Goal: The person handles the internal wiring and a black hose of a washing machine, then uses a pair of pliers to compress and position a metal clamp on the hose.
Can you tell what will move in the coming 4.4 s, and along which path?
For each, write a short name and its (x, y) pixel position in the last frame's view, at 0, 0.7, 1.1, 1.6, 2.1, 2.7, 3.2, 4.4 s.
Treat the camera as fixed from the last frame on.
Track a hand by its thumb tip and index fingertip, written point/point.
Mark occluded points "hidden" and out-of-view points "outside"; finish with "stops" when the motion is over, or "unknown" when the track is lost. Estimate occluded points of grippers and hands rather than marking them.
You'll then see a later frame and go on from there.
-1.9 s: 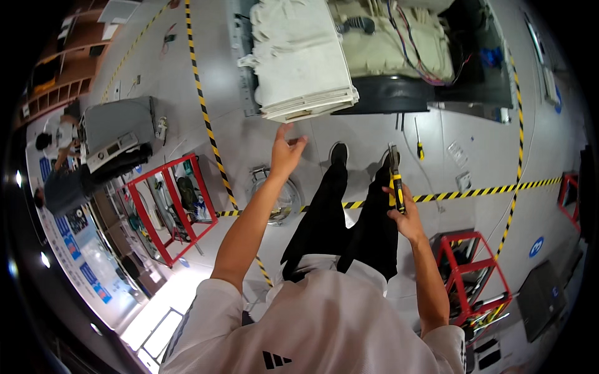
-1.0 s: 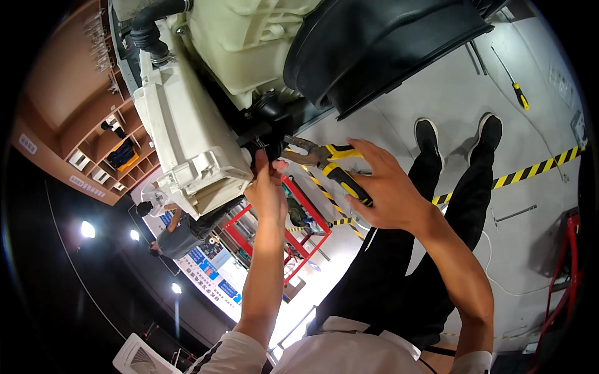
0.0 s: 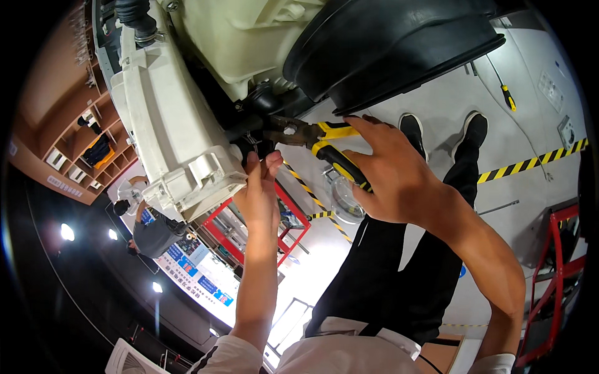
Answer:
yellow and black pliers: (320, 138) (312, 157) (307, 159) (286, 135) (266, 119) (311, 163) (319, 165) (308, 164)
left hand: (254, 157)/(250, 150) (313, 180)/(331, 172) (311, 194)/(330, 179) (295, 169)/(314, 146) (296, 185)/(309, 153) (318, 197)/(332, 182) (318, 209)/(331, 194) (265, 166)/(263, 161)
right hand: (358, 181)/(355, 155) (350, 200)/(356, 168) (375, 147)/(377, 135) (304, 107)/(309, 88) (294, 105)/(300, 81) (351, 223)/(363, 146) (346, 237)/(370, 154) (335, 222)/(335, 150)

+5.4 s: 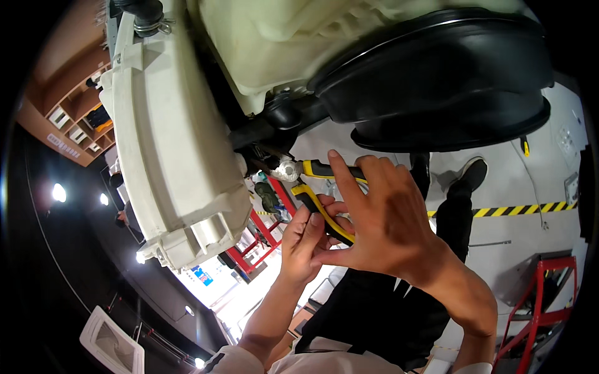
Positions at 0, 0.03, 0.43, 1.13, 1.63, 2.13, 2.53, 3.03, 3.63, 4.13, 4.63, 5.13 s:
yellow and black pliers: (301, 180) (303, 180) (306, 189) (294, 179) (289, 164) (285, 162) (285, 157) (278, 156) (284, 165) (287, 150) (286, 160) (288, 162)
left hand: (314, 216)/(330, 198) (314, 217)/(331, 199) (309, 232)/(336, 211) (293, 241)/(325, 215) (295, 227)/(319, 198) (288, 222)/(310, 194) (285, 218)/(310, 188) (278, 215)/(300, 183) (287, 219)/(316, 194) (291, 215)/(320, 184) (291, 215)/(317, 185) (287, 214)/(311, 186)
right hand: (327, 240)/(344, 162) (328, 237)/(346, 161) (343, 266)/(343, 172) (408, 203)/(407, 140) (361, 147)/(349, 89) (337, 151)/(325, 88) (296, 203)/(345, 71) (333, 263)/(311, 94) (336, 231)/(305, 153) (343, 208)/(324, 157) (350, 201)/(338, 148) (352, 223)/(340, 148)

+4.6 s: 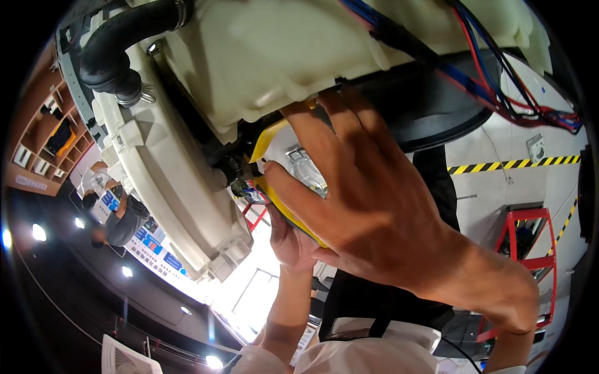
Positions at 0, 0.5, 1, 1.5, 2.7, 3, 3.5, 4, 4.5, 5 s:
yellow and black pliers: (259, 172) (261, 174) (257, 175) (261, 176) (296, 200) (312, 240) (278, 228) (257, 208) (274, 205) (266, 219)
left hand: (269, 210)/(286, 182) (265, 209)/(280, 183) (259, 211)/(279, 185) (211, 223)/(238, 198) (186, 225)/(199, 214) (181, 226)/(197, 214) (169, 230)/(191, 220) (177, 227)/(195, 212) stops
right hand: (315, 206)/(302, 172) (319, 221)/(303, 173) (310, 218)/(297, 182) (341, 198)/(321, 173) (336, 241)/(359, 236) (366, 300)/(386, 278) (337, 284)/(357, 266) (299, 263)/(287, 253) (325, 260)/(320, 234) (329, 275)/(327, 246)

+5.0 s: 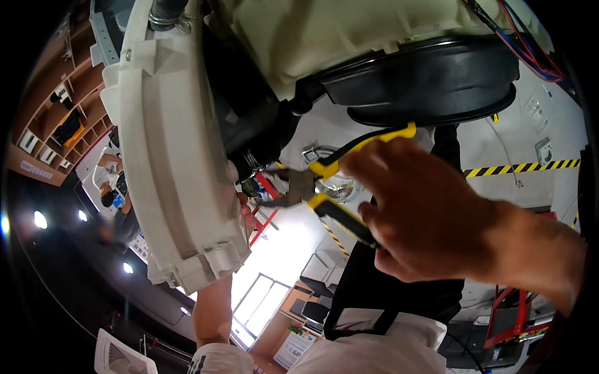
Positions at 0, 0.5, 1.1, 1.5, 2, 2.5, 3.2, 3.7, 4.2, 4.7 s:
yellow and black pliers: (321, 185) (305, 159) (301, 169) (285, 148) (274, 148) (272, 144) (286, 127) (278, 126) (285, 132) (282, 136)
left hand: (201, 203)/(224, 185) (201, 203)/(225, 185) (206, 202)/(229, 184) (205, 203)/(229, 187) (209, 208)/(229, 187) (208, 208)/(228, 189) (208, 208)/(227, 192) (234, 198)/(250, 175) (265, 206)/(266, 175) (240, 190)/(249, 158)
right hand: (387, 245)/(385, 214) (369, 193)/(378, 187) (371, 197)/(368, 184) (343, 174)/(319, 130) (328, 166)/(306, 121) (321, 145)/(294, 100) (317, 91)/(288, 51) (317, 119)/(284, 62) (308, 126)/(272, 67) (300, 133)/(260, 77)

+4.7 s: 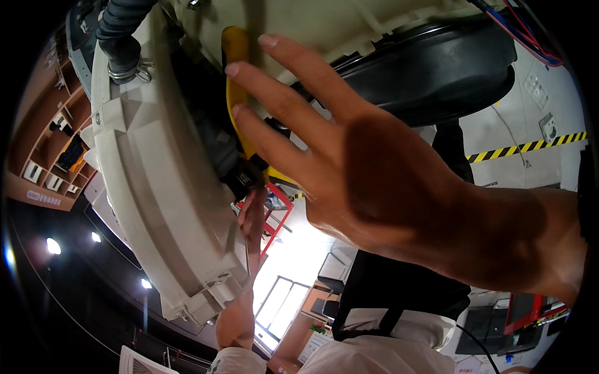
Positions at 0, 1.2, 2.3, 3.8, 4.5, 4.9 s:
yellow and black pliers: (260, 165) (255, 153) (237, 32) (235, 40) (265, 51) (311, 51)
metal wire hose clamp: (243, 179) (242, 176) (244, 177) (241, 175) (246, 174) (256, 168)
left hand: (238, 211)/(243, 177) (235, 200)/(248, 176) (232, 202)/(251, 180) (204, 218)/(226, 186) (221, 212)/(238, 212) (216, 206)/(244, 197)
right hand: (280, 158)/(229, 106) (312, 118)/(276, 93) (323, 173)/(297, 137) (282, 145)/(258, 118) (313, 153)/(297, 135) (311, 147)/(306, 128)

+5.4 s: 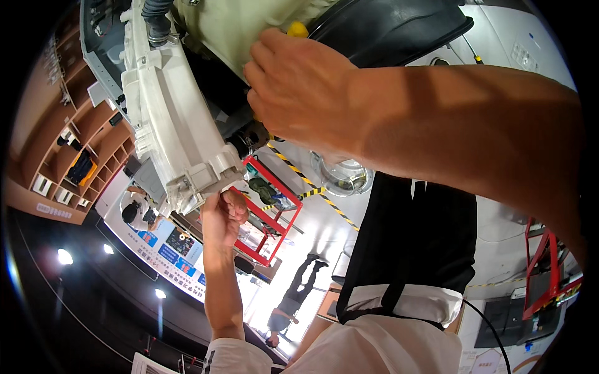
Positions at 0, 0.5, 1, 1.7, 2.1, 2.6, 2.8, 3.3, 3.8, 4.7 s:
yellow and black pliers: (265, 131) (271, 133) (276, 137) (282, 135) (286, 134) (299, 142) (297, 140) (299, 138) (291, 139) (389, 129)
metal wire hose clamp: (247, 140) (247, 142) (243, 146) (249, 143) (248, 142) (245, 143) (243, 143) (245, 147) (233, 146) (256, 131)
left hand: (208, 179)/(238, 174) (214, 178)/(247, 177) (211, 183)/(245, 174) (266, 144)/(254, 140) (263, 146)/(249, 139) (255, 151)/(247, 146) (253, 153)/(237, 143) (255, 156)/(230, 144) (254, 163)/(237, 153) (262, 151)/(246, 143)
right hand: (316, 124)/(290, 95) (336, 135)/(306, 105) (329, 134)/(309, 112) (342, 133)/(315, 104) (334, 129)/(316, 111) (354, 149)/(338, 127) (357, 143)/(341, 119) (354, 140)/(321, 104) (354, 157)/(329, 116) (409, 167)/(410, 123)

